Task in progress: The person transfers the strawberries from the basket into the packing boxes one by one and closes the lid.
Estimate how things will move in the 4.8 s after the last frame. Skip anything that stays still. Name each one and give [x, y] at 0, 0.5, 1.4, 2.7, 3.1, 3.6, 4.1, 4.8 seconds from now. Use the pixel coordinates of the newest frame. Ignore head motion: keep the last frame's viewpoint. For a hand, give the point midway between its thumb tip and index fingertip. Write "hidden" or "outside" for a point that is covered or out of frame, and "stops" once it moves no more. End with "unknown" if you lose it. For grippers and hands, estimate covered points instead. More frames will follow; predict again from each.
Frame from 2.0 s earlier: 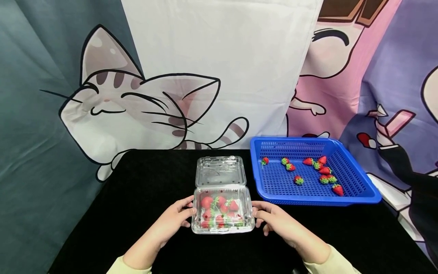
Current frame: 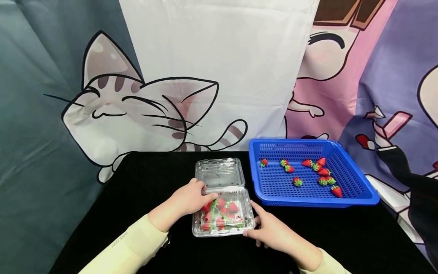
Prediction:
left hand: [209, 196] [207, 193] [209, 197] [210, 197] [207, 196] [203, 193] [191, 195] [192, 204]
right hand: [246, 217] [246, 216] [246, 216] [246, 217] [246, 216] [251, 219] [251, 210] [250, 209]

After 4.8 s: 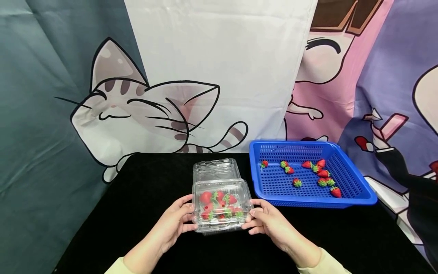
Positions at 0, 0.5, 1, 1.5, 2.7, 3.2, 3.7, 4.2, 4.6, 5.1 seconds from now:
closed clear plastic box of strawberries: [221, 205] [221, 200] [217, 193] [195, 182] [156, 180] stops
left hand: [193, 202] [191, 203] [185, 194] [164, 181] [130, 182] [130, 185] [121, 185] [138, 188] [183, 203] [195, 204]
right hand: [249, 208] [249, 207] [246, 200] [222, 189] [174, 185] [171, 190] [171, 187] [187, 173] [217, 180] [248, 196]

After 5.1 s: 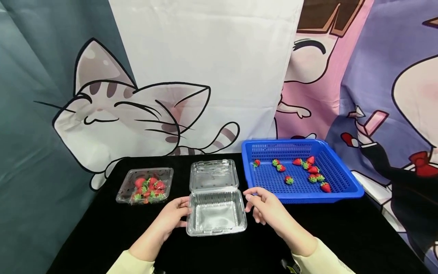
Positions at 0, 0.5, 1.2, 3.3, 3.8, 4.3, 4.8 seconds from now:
red strawberry with green leaves: [276, 162] [276, 162] [276, 162] hidden [270, 151] [239, 171] [208, 214]
right hand: [244, 197] [249, 197] [262, 176] [275, 164] [270, 156] [236, 174] [210, 219]

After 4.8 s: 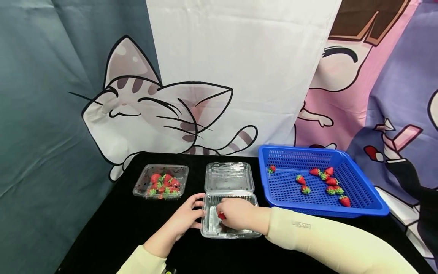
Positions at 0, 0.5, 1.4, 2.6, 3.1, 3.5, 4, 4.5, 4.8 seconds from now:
red strawberry with green leaves: [222, 215] [219, 216] [211, 216] stops
small red strawberry: [272, 169] [272, 169] [272, 169] [272, 169] [271, 169] [272, 165] [273, 160] [256, 155] [228, 181]
right hand: [224, 221] [216, 214] [218, 196] [273, 159] [273, 170] unknown

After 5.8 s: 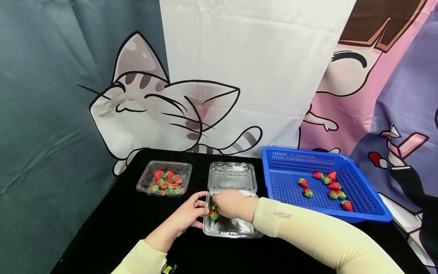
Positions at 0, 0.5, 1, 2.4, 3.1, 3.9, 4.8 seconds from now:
red strawberry with green leaves: [303, 183] [303, 183] hidden [302, 183] [301, 175] [270, 171] [218, 223]
right hand: [219, 210] [217, 204] [230, 174] [300, 182] [299, 177] [267, 176] [218, 226]

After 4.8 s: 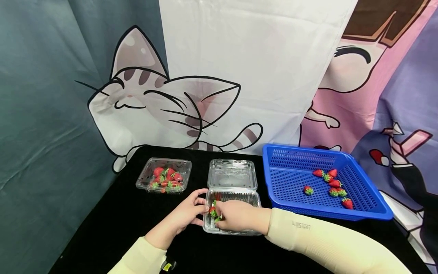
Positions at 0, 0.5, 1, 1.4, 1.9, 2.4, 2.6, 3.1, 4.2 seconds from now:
right hand: [217, 224] [215, 223] [216, 213] [231, 190] [273, 170] [299, 182] [305, 186] [307, 191] unknown

